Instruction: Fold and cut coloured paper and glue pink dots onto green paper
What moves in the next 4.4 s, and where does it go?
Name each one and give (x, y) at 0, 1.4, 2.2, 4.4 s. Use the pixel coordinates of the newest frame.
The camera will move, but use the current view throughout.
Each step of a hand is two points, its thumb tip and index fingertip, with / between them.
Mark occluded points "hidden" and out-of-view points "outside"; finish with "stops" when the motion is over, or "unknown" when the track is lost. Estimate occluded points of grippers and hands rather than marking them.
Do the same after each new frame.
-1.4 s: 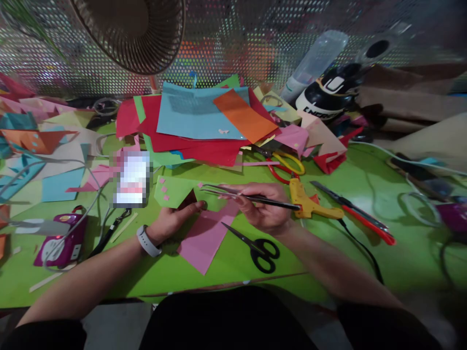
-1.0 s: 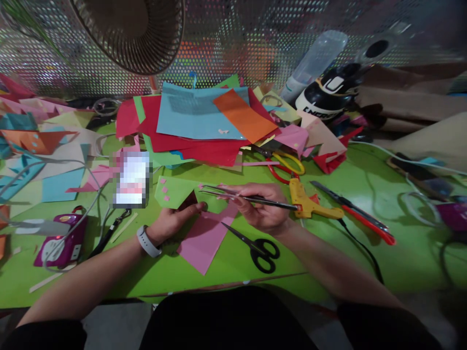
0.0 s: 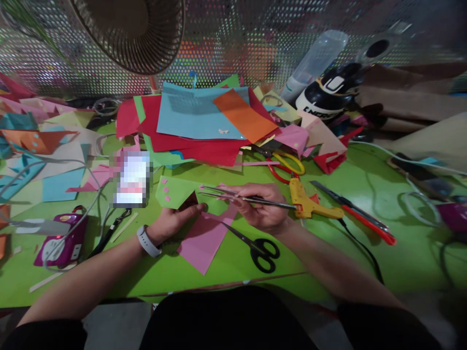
metal tweezers: (247, 198) (250, 195) (259, 204) hidden
left hand: (204, 206)/(203, 206) (204, 206)/(203, 206) (198, 195)/(195, 198) (205, 202)/(203, 208)
right hand: (227, 203)/(227, 204) (231, 202)/(234, 199) (268, 216)/(254, 215) unknown

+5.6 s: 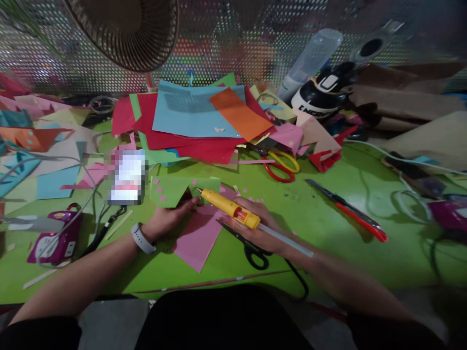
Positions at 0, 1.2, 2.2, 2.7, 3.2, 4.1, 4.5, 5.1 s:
green folded paper with pink dots: (174, 192) (176, 179) (175, 181) (175, 180) (175, 179) (175, 182) (174, 182) (182, 188)
metal tweezers: hidden (237, 210) (274, 216) (280, 211) (300, 194) (286, 187) (288, 188) (264, 199)
yellow hot glue gun: (232, 209) (300, 193) (294, 188) stops
left hand: (198, 200)/(198, 205) (198, 191)/(192, 192) (199, 193)/(196, 194) unknown
right hand: (219, 218)/(235, 220) (304, 202)/(296, 191) (286, 222)/(279, 217) (280, 211)/(273, 212) (294, 189)/(280, 197) (270, 187)/(265, 185) (270, 188)/(267, 186) (243, 199)/(238, 197)

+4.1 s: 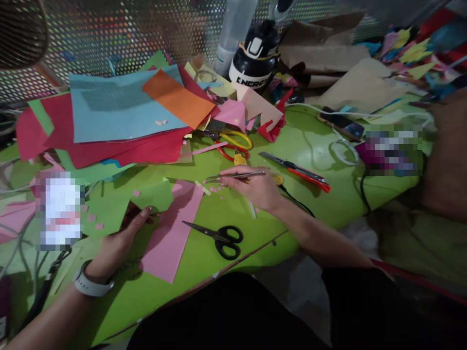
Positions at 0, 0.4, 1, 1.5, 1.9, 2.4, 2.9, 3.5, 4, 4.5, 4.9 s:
green folded paper with pink dots: (118, 206) (119, 206) (128, 212) (127, 212) (123, 214) (128, 212) (128, 214) (133, 215) stops
metal tweezers: (236, 176) (237, 178) (207, 205) (197, 195) (195, 196) (195, 198) (199, 192) (192, 194) stops
small pink paper dot: hidden hidden (159, 213) (156, 213) (155, 215) (157, 217) (160, 213) (151, 210) stops
left hand: (150, 211)/(150, 214) (149, 211)/(150, 212) (155, 214)/(162, 215) (152, 217)/(161, 216) (152, 219)/(152, 221) (156, 218)/(162, 217) (157, 219)/(166, 219) (161, 222)/(171, 222) stops
right hand: (221, 180)/(217, 179) (221, 182)/(218, 181) (188, 210)/(181, 210) (187, 196)/(188, 195) (185, 197)/(187, 196) (185, 199)/(184, 196) (188, 190)/(189, 188) (184, 191)/(185, 189) (185, 193)/(184, 189) stops

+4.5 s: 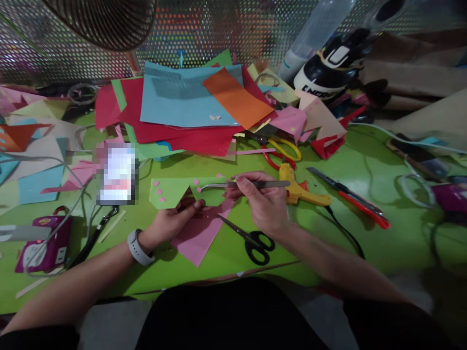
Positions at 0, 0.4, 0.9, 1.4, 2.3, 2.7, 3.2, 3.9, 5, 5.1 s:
green folded paper with pink dots: (177, 191) (177, 191) (177, 191) (177, 191) (178, 192) (170, 186) (166, 177) (169, 180) (172, 190) (174, 189)
metal tweezers: (246, 185) (246, 185) (248, 185) (246, 185) (245, 184) (279, 176) (243, 208) (232, 224) stops
yellow hot glue gun: (293, 188) (293, 188) (293, 188) (293, 188) (293, 188) (293, 188) (293, 188) (293, 188) (264, 201) (258, 203)
small pink paper dot: (199, 190) (199, 189) (199, 189) (199, 190) (200, 193) (191, 184) (183, 172) (188, 176) (193, 188) (195, 188)
left hand: (203, 204)/(207, 206) (202, 203)/(208, 207) (201, 204)/(207, 208) (202, 206)/(205, 208) (203, 207)/(206, 212) (197, 199)/(195, 200) (194, 188)/(184, 182) (199, 193)/(189, 185) (199, 202)/(200, 206) (199, 202)/(199, 207)
right hand: (238, 182)/(235, 179) (237, 183)/(236, 181) (237, 183)/(236, 181) (237, 182)/(236, 181) (237, 183)/(232, 181) (265, 173)/(254, 170) (257, 208)/(236, 214) (304, 221)/(292, 214) (250, 214)/(234, 203) unknown

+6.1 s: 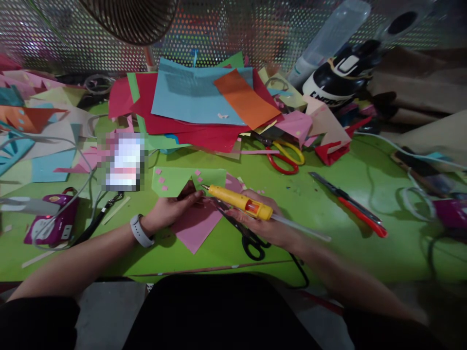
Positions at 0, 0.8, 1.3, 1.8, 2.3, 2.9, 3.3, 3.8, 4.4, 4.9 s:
metal tweezers: (230, 215) (230, 215) (230, 215) (230, 215) (230, 215) (230, 215) (230, 215) (230, 215) (230, 215) (237, 206)
yellow hot glue gun: (241, 202) (239, 203) (239, 203) (239, 204) (238, 205) (275, 210) (314, 190) (326, 187) stops
left hand: (204, 192)/(204, 198) (203, 192)/(203, 198) (203, 192)/(203, 201) (203, 192)/(204, 201) (204, 193)/(204, 201) (201, 192)/(201, 198) (200, 189)/(194, 192) (202, 187)/(196, 190) stops
right hand: (230, 212)/(235, 210) (230, 214)/(238, 214) (227, 212)/(241, 214) (226, 211)/(242, 214) (226, 210)/(243, 215) (268, 213)/(262, 201) (315, 199)/(315, 191) (330, 211)/(320, 205) (251, 235)/(256, 229) (245, 213)/(246, 215)

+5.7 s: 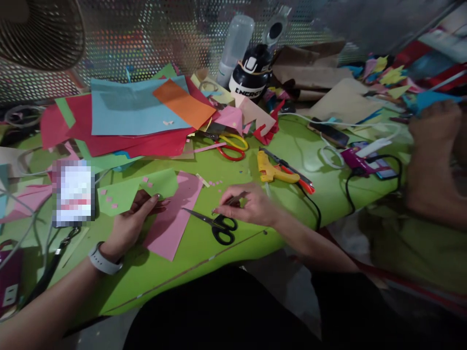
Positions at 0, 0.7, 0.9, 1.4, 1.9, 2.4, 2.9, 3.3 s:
metal tweezers: (232, 202) (247, 168) (243, 170) (240, 177) (240, 178) (238, 173) (205, 193) (195, 197)
small pink paper dot: (150, 185) (151, 185) (152, 185) (152, 186) (153, 186) (153, 186) (156, 191) (157, 191)
left hand: (159, 198)/(154, 205) (159, 197)/(156, 205) (159, 198)/(155, 206) (162, 197)/(157, 206) (163, 196)/(160, 207) (163, 197)/(163, 206) (162, 201)/(159, 209) (163, 202)/(170, 208)
right hand: (212, 211)/(219, 212) (228, 176)/(227, 174) (225, 177)/(223, 175) (224, 182)/(219, 183) (225, 181)/(219, 182) (222, 177)/(217, 176) (189, 200)/(180, 197) (181, 203)/(173, 199)

